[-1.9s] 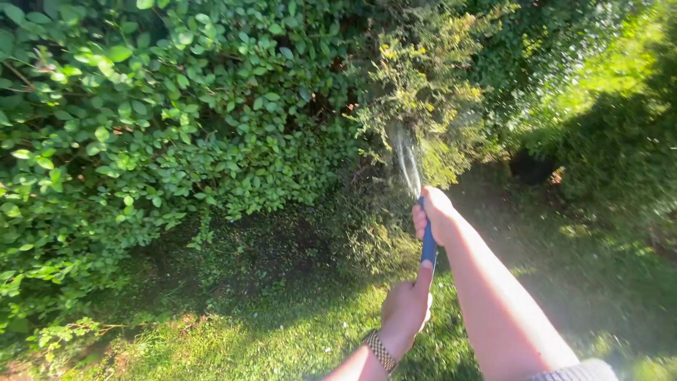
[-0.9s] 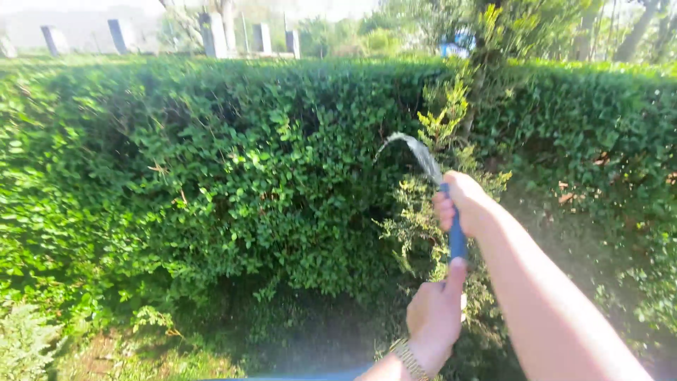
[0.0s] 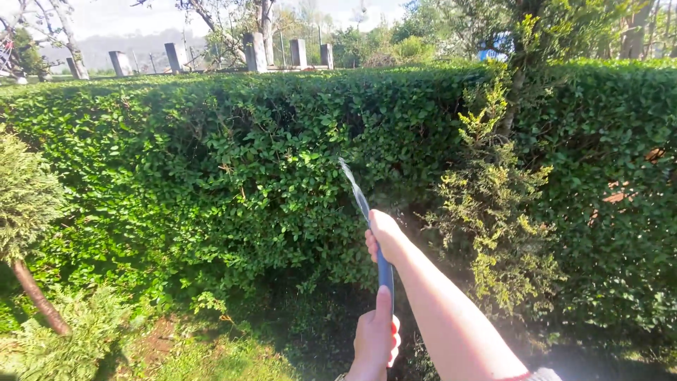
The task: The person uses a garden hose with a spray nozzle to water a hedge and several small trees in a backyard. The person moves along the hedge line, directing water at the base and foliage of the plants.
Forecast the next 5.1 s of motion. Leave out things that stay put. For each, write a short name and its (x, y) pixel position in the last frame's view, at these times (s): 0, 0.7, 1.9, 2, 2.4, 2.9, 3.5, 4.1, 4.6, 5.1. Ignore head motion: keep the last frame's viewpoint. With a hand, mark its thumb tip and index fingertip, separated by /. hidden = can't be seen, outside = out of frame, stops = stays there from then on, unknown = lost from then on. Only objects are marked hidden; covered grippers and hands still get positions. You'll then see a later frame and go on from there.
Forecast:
blue garden hose: (385, 274) (407, 341) outside outside outside outside outside outside outside outside
left hand: (383, 286)/(393, 333) (403, 352)/outside outside outside outside outside outside outside outside outside
right hand: (369, 214)/(368, 233) (400, 277)/(395, 295) (472, 360)/(464, 378) (480, 370)/outside outside outside outside outside stops

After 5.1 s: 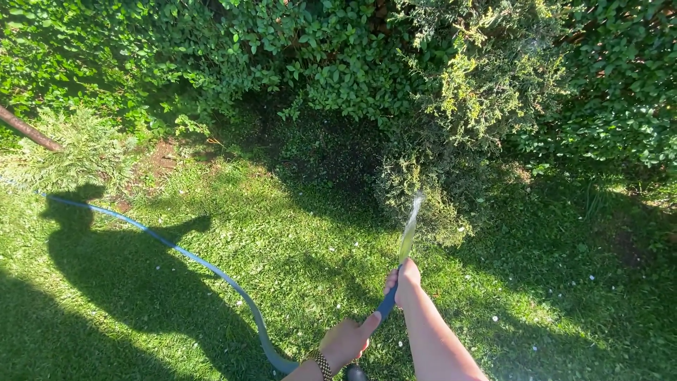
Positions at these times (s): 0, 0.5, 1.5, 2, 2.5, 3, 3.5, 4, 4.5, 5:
blue garden hose: (387, 303) (382, 300) (374, 272) (383, 296) (380, 284) (386, 326) (402, 343) (403, 299) (400, 306) (442, 309)
left hand: (380, 311)/(365, 349) (374, 309)/(357, 345) (366, 282)/(351, 319) (373, 305)/(357, 340) (370, 297)/(352, 334) (375, 336)/(351, 373) (391, 354)/outside (393, 312)/(375, 347) (392, 318)/(373, 354) (438, 323)/(429, 365)
right hand: (407, 262)/(397, 270) (403, 262)/(393, 270) (395, 225)/(383, 235) (408, 252)/(397, 262) (406, 232)/(394, 244) (412, 268)/(398, 282) (428, 287)/(415, 299) (427, 242)/(413, 256) (421, 255)/(410, 267) (447, 257)/(441, 269)

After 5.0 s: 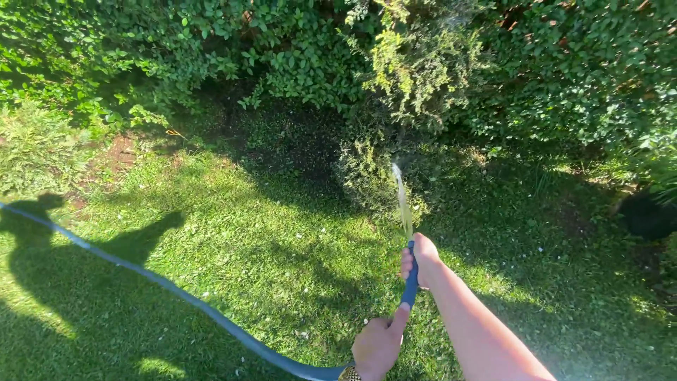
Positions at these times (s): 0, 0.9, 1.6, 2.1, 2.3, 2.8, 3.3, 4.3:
blue garden hose: (410, 289) (548, 248) (439, 195) (447, 155) (465, 136) (487, 86) outside outside
left hand: (406, 303)/(400, 343) (543, 260)/(540, 310) (437, 207)/(436, 250) (441, 166)/(437, 226) (458, 148)/(453, 216) (479, 102)/(467, 181) outside/(492, 91) outside/(463, 75)
right hand: (414, 239)/(409, 251) (545, 187)/(545, 202) (433, 137)/(429, 152) (450, 75)/(442, 97) (471, 44)/(461, 68) outside/(481, 3) outside outside

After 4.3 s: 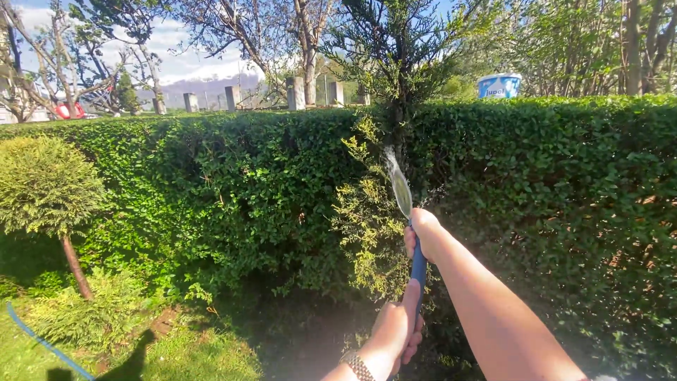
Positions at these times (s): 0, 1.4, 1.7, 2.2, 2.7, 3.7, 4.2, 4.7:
blue garden hose: (418, 266) (408, 351) (394, 323) (384, 313) (403, 357) outside outside outside
left hand: (414, 277)/(418, 326) (404, 364)/outside (391, 337)/outside (381, 326)/(379, 372) (398, 373)/outside outside outside outside
right hand: (412, 211)/(407, 228) (403, 293)/(400, 306) (391, 263)/(385, 280) (384, 254)/(377, 269) (391, 291)/(393, 309) (417, 340)/(415, 359) outside outside

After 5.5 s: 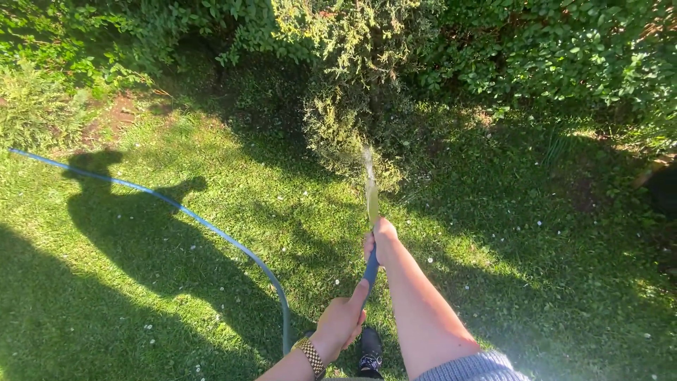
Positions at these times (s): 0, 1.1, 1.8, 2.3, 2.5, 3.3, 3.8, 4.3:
left hand: (367, 280)/(360, 325) (366, 278)/(358, 320) (371, 283)/(360, 326) (378, 286)/(364, 328) (377, 284)/(365, 328) (374, 272)/(370, 314) (377, 272)/(370, 314) (355, 272)/(347, 315)
right hand: (379, 220)/(372, 232) (383, 221)/(373, 230) (388, 227)/(380, 237) (397, 229)/(387, 239) (394, 230)/(386, 239) (389, 211)/(378, 223) (389, 213)/(379, 224) (368, 215)/(358, 225)

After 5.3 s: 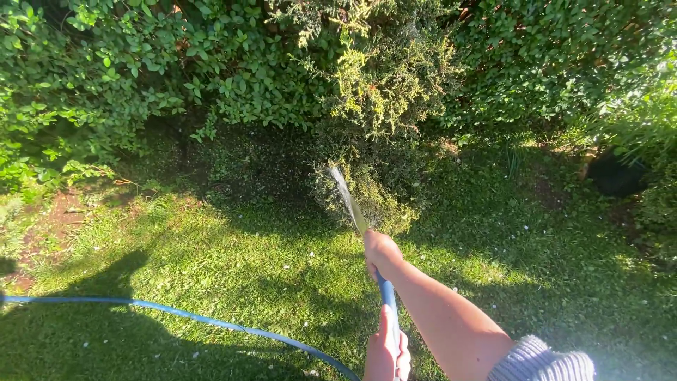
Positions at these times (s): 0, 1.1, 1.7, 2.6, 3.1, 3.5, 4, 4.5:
blue garden hose: (386, 292) (386, 257) (390, 263) (430, 284) (395, 297) (391, 314) (416, 334) (444, 348)
left hand: (382, 305)/(400, 349) (383, 267)/(395, 316) (389, 273)/(406, 322) (431, 295)/(439, 352) (397, 308)/(410, 360) (391, 325)/(406, 374) (416, 345)/outside (446, 361)/outside
right hand: (376, 270)/(372, 250) (374, 200)/(367, 219) (372, 206)/(367, 227) (418, 228)/(412, 245) (378, 238)/(374, 259) (373, 265)/(369, 280) (403, 281)/(400, 295) (438, 293)/(432, 303)

